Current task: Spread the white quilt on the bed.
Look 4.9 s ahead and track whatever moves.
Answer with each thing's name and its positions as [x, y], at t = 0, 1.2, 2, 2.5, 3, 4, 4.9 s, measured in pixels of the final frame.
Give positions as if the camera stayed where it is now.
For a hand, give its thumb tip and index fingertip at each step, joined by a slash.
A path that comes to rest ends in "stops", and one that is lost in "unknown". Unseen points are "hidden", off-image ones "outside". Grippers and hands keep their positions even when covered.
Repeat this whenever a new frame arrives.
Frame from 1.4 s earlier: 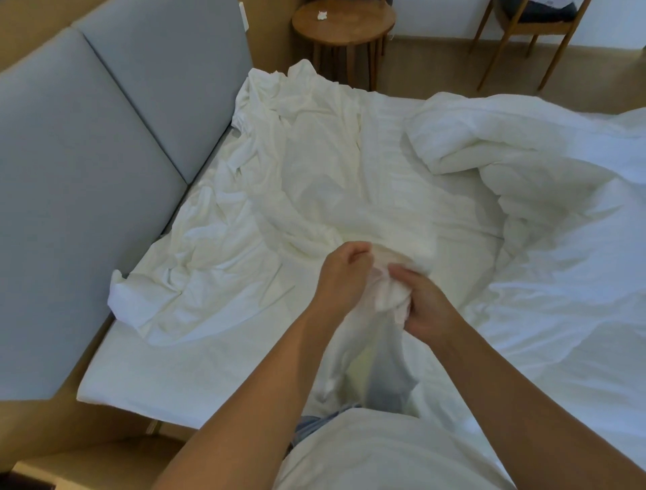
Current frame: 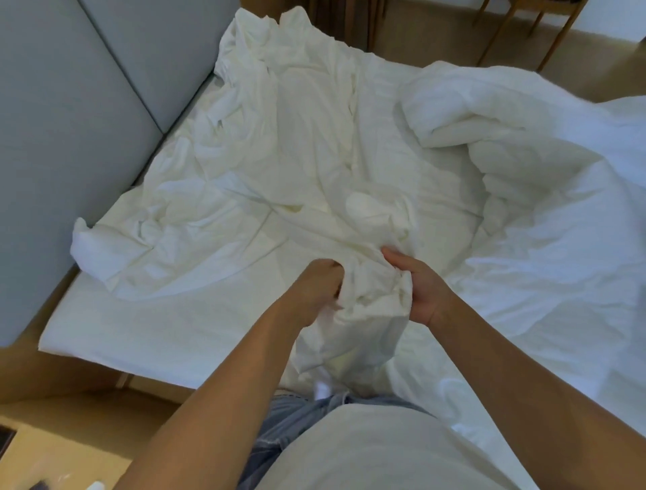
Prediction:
white duvet cover sheet: [303, 197] [314, 211] [291, 211] [292, 214] [286, 220] [275, 233] [263, 235]
left hand: [348, 273]/[357, 279] [349, 274]/[357, 289] [292, 296]/[307, 298] [315, 331]/[301, 335] [337, 318]/[339, 309] [252, 334]/[245, 342] [263, 311]/[283, 311]
right hand: [378, 252]/[357, 254] [400, 295]/[381, 278] [360, 266]/[341, 274] [352, 273]/[333, 268] [357, 266]/[343, 256] [347, 283]/[339, 271] [323, 286]/[312, 284]

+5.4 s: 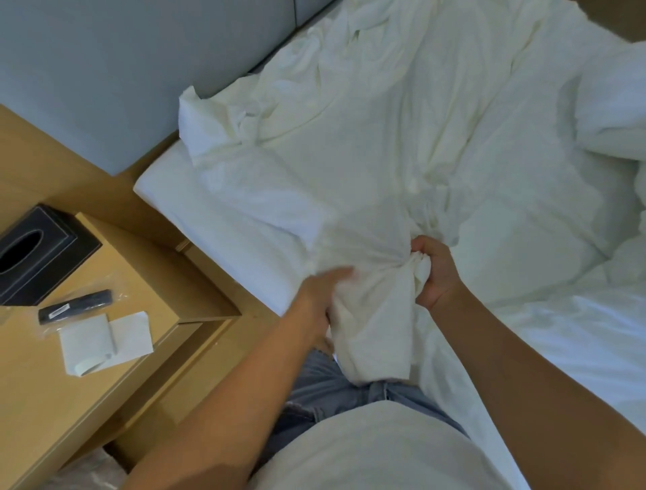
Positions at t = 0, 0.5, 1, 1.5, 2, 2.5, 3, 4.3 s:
white duvet cover sheet: [368, 162] [366, 156] [350, 162] [355, 157] [359, 160] [355, 158] [358, 157] [357, 162]
left hand: [350, 263]/[357, 272] [358, 243]/[358, 245] [292, 233]/[312, 243] [354, 281]/[345, 297] [334, 238]/[345, 247] [333, 242]/[336, 264] [354, 214]/[363, 228] [311, 263]/[318, 241]
right hand: [400, 249]/[385, 236] [394, 236]/[378, 232] [384, 228]/[365, 224] [365, 244]/[357, 238] [358, 249]/[358, 255] [361, 227]/[346, 221] [377, 247]/[367, 239] [389, 217]/[387, 213]

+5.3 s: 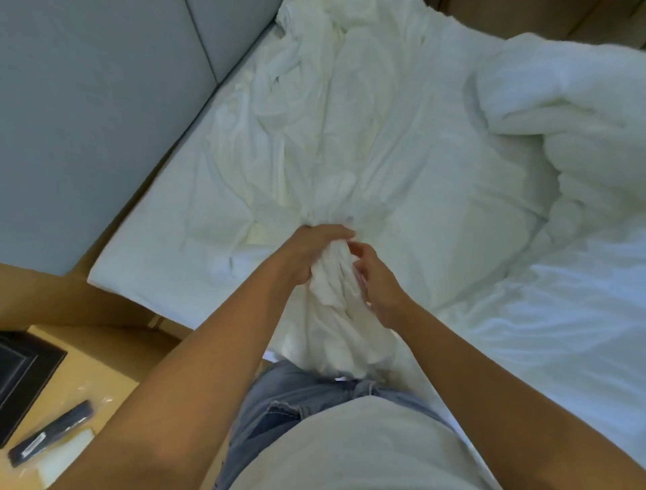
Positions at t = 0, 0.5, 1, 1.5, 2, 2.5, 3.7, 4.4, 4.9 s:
white duvet cover sheet: [323, 157] [329, 153] [324, 144] [330, 145] [345, 136] [353, 163] [326, 275] [326, 273] [333, 250]
left hand: [353, 239]/[351, 239] [349, 265]/[330, 245] [340, 236]/[341, 247] [345, 232]/[353, 258] [375, 198]/[358, 222] [358, 264]/[338, 282] [313, 342]/[322, 340] [350, 386]/[364, 387] [344, 282]/[352, 288]
right hand: [355, 258]/[339, 254] [361, 223]/[341, 251] [355, 234]/[340, 238] [363, 230]/[347, 239] [383, 201]/[357, 210] [395, 264]/[370, 244] [366, 345]/[345, 340] [359, 336]/[346, 335] [360, 325]/[351, 324]

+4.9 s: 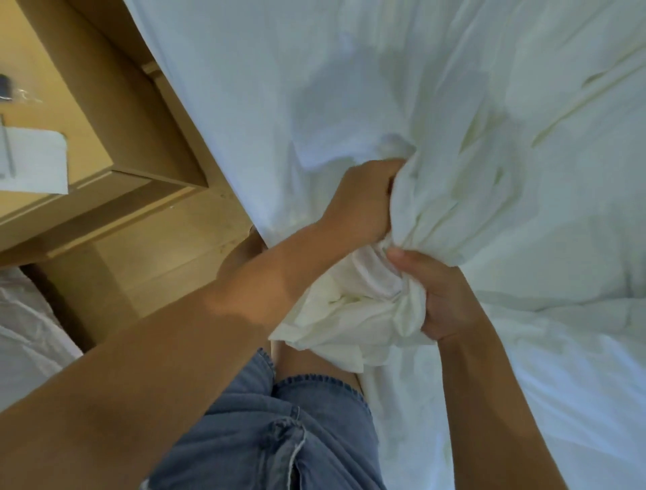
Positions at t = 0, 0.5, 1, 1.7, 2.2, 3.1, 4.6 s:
white duvet cover sheet: [444, 121] [425, 106] [517, 3] [495, 25] [519, 51] [626, 63] [585, 49]
left hand: [406, 183]/[413, 200] [370, 169]/[396, 195] [286, 128]/[242, 164] [293, 269]/[268, 257] [414, 228]/[399, 254] [432, 228]/[422, 226] [320, 221]/[293, 198]
right hand: [389, 251]/[380, 242] [414, 243]/[375, 222] [449, 222]/[427, 202] [435, 250]/[420, 225] [419, 267]/[387, 250] [502, 258]/[474, 228] [444, 243]/[433, 215]

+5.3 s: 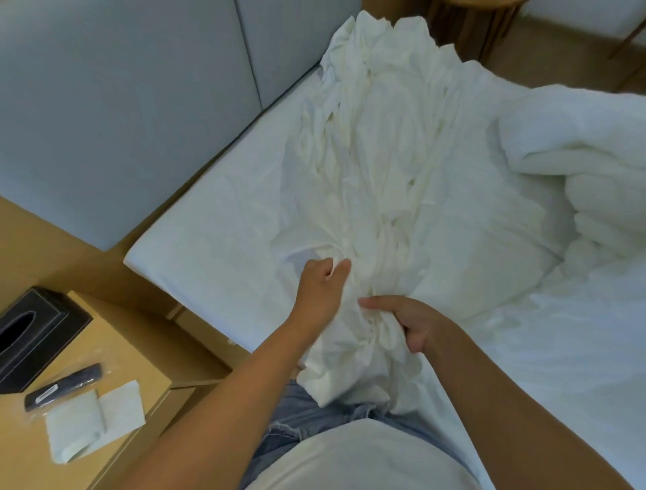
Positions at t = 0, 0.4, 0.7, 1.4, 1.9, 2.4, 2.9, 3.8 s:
white duvet cover sheet: [368, 197] [374, 197] [375, 203] [383, 202] stops
left hand: [345, 258]/[338, 281] [334, 282]/[323, 279] [338, 265]/[319, 283] [340, 292]/[307, 266] [394, 302]/[355, 278] [334, 275]/[346, 285] [349, 271]/[342, 285] [376, 290]/[362, 296]
right hand: [355, 307]/[349, 305] [380, 281]/[371, 272] [380, 290]/[368, 282] [390, 288]/[375, 282] [381, 288]/[361, 286] [388, 300]/[371, 294] [376, 287]/[370, 279] [387, 301]/[373, 295]

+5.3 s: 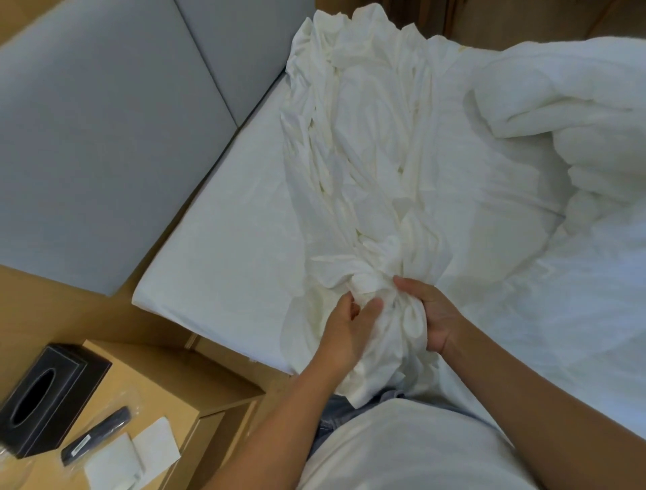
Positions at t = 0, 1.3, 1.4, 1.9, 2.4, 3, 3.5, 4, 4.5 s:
white duvet cover sheet: [363, 202] [363, 201] [366, 202] [376, 195] [374, 190] [370, 195] [374, 198] [368, 201] [386, 213]
left hand: [379, 297]/[375, 299] [346, 324]/[362, 323] [339, 301]/[347, 315] [375, 316]/[392, 293] [374, 283]/[370, 255] [368, 296]/[374, 265] [347, 287]/[365, 307] [329, 289]/[324, 306] [396, 305]/[393, 323]
right hand: [385, 289]/[361, 291] [388, 297]/[371, 283] [384, 304]/[371, 290] [392, 297]/[379, 286] [373, 302]/[358, 297] [377, 306]/[361, 301] [383, 314]/[371, 302] [386, 317]/[384, 305] [378, 309]/[391, 302]

